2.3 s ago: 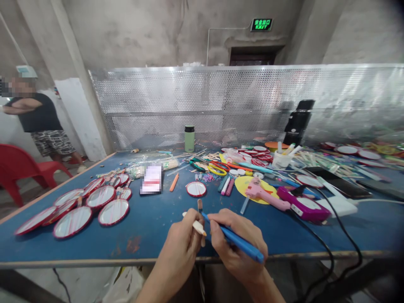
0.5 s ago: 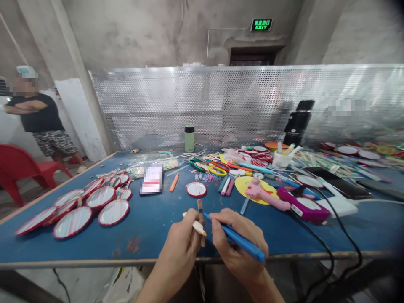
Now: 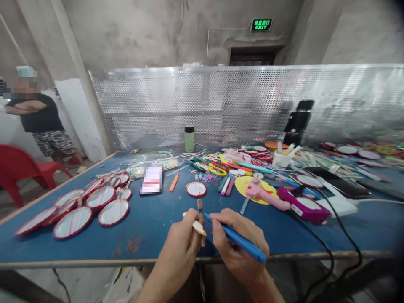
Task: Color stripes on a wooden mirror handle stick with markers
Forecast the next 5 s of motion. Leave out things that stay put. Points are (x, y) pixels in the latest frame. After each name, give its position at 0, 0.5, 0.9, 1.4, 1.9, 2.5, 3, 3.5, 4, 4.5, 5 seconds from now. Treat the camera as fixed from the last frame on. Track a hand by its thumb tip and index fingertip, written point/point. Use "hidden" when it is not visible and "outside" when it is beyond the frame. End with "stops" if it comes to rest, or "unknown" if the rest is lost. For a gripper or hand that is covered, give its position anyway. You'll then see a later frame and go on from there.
blue marker: (237, 238) (235, 238) (236, 237) (237, 237) (236, 238) (236, 238) (235, 239) (237, 239) (236, 241) (241, 241) (236, 209)
right hand: (218, 219)/(212, 221) (217, 220)/(211, 223) (218, 219)/(212, 222) (218, 219)/(213, 222) (218, 219)/(212, 223) (218, 218)/(212, 222) (216, 220)/(212, 225) (218, 221)/(213, 224) (216, 222)/(211, 226) (221, 221)/(215, 224) (217, 199)/(209, 195)

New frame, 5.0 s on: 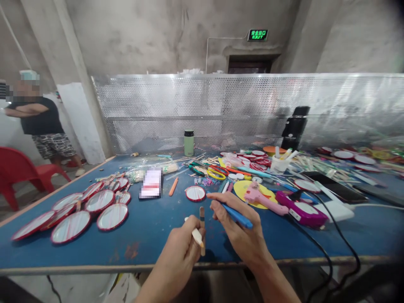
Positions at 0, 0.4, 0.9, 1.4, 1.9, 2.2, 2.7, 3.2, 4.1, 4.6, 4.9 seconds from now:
blue marker: (234, 213) (235, 225) (229, 256) (252, 240) (242, 240) (238, 240) stops
white marker with orange tip: (196, 235) (185, 227) (185, 222) (197, 228) (199, 233) stops
wooden handle stick: (203, 229) (194, 222) (196, 213) (200, 215) (202, 219) stops
left hand: (202, 229)/(199, 245) (197, 217)/(193, 238) (201, 210)/(197, 231) (204, 221)/(201, 240) (205, 227)/(202, 243) (208, 229)/(204, 244) stops
right hand: (215, 203)/(207, 199) (215, 213)/(208, 210) (210, 235)/(207, 245) (227, 221)/(219, 203) (223, 222)/(217, 221) (220, 223)/(214, 221) stops

